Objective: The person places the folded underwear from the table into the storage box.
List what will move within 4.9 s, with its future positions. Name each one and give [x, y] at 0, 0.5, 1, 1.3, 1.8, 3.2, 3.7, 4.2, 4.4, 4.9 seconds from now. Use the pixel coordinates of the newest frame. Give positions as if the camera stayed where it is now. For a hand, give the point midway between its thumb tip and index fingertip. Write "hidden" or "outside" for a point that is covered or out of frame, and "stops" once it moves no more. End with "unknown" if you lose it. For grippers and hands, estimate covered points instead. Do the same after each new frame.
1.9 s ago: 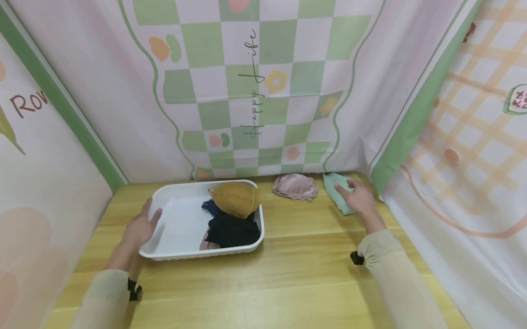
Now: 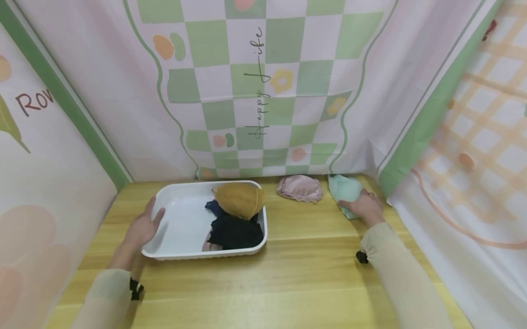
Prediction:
mint green folded underwear: [345, 193] [341, 193] [344, 192] [346, 192] [344, 188] [308, 175] [287, 175] [272, 177] [269, 178] [256, 182]
right hand: [362, 196] [360, 202] [362, 203] [362, 201] [360, 196] [327, 185] [307, 187] [292, 188] [290, 188] [276, 191]

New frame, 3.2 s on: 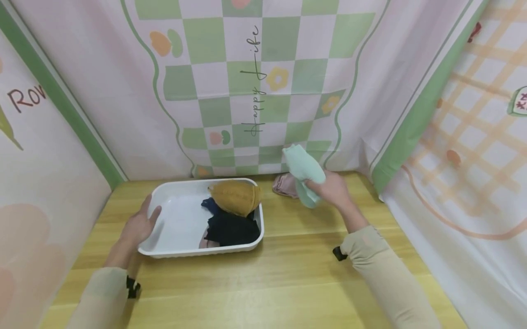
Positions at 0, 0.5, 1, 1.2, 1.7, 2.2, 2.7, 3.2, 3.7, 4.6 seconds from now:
mint green folded underwear: [304, 172] [283, 172] [268, 174] [265, 175] [253, 179] [235, 183] [218, 187] [220, 202] [220, 212] [222, 224]
right hand: [322, 181] [302, 183] [288, 184] [286, 185] [272, 188] [257, 191] [240, 194] [244, 206] [246, 216] [246, 213]

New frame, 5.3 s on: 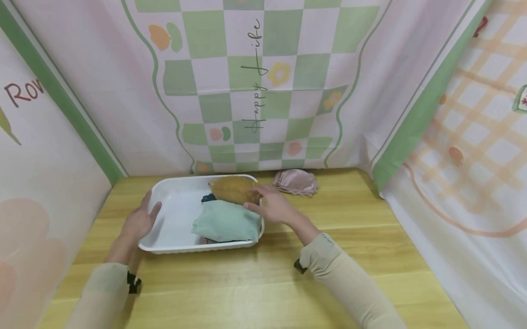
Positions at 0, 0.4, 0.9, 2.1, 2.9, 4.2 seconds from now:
right hand: [257, 198] [262, 194] [271, 187] [296, 176] [304, 176] [313, 172]

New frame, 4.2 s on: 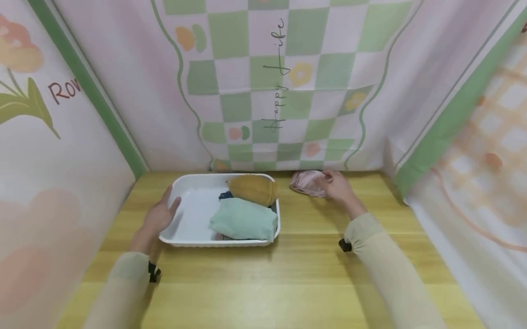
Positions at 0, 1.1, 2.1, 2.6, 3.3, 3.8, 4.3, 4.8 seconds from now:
right hand: [331, 174] [331, 175] [328, 179] [324, 188] [322, 193] [324, 196] [321, 195] [317, 190]

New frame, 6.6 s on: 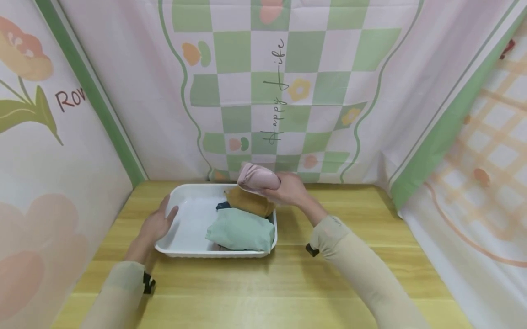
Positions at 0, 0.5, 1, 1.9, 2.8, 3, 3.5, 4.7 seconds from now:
pink folded underwear: [259, 178] [242, 179] [227, 179] [206, 183] [193, 189] [193, 191] [196, 212] [196, 212]
right hand: [278, 188] [263, 187] [250, 188] [229, 190] [215, 192] [215, 194] [215, 193] [227, 193]

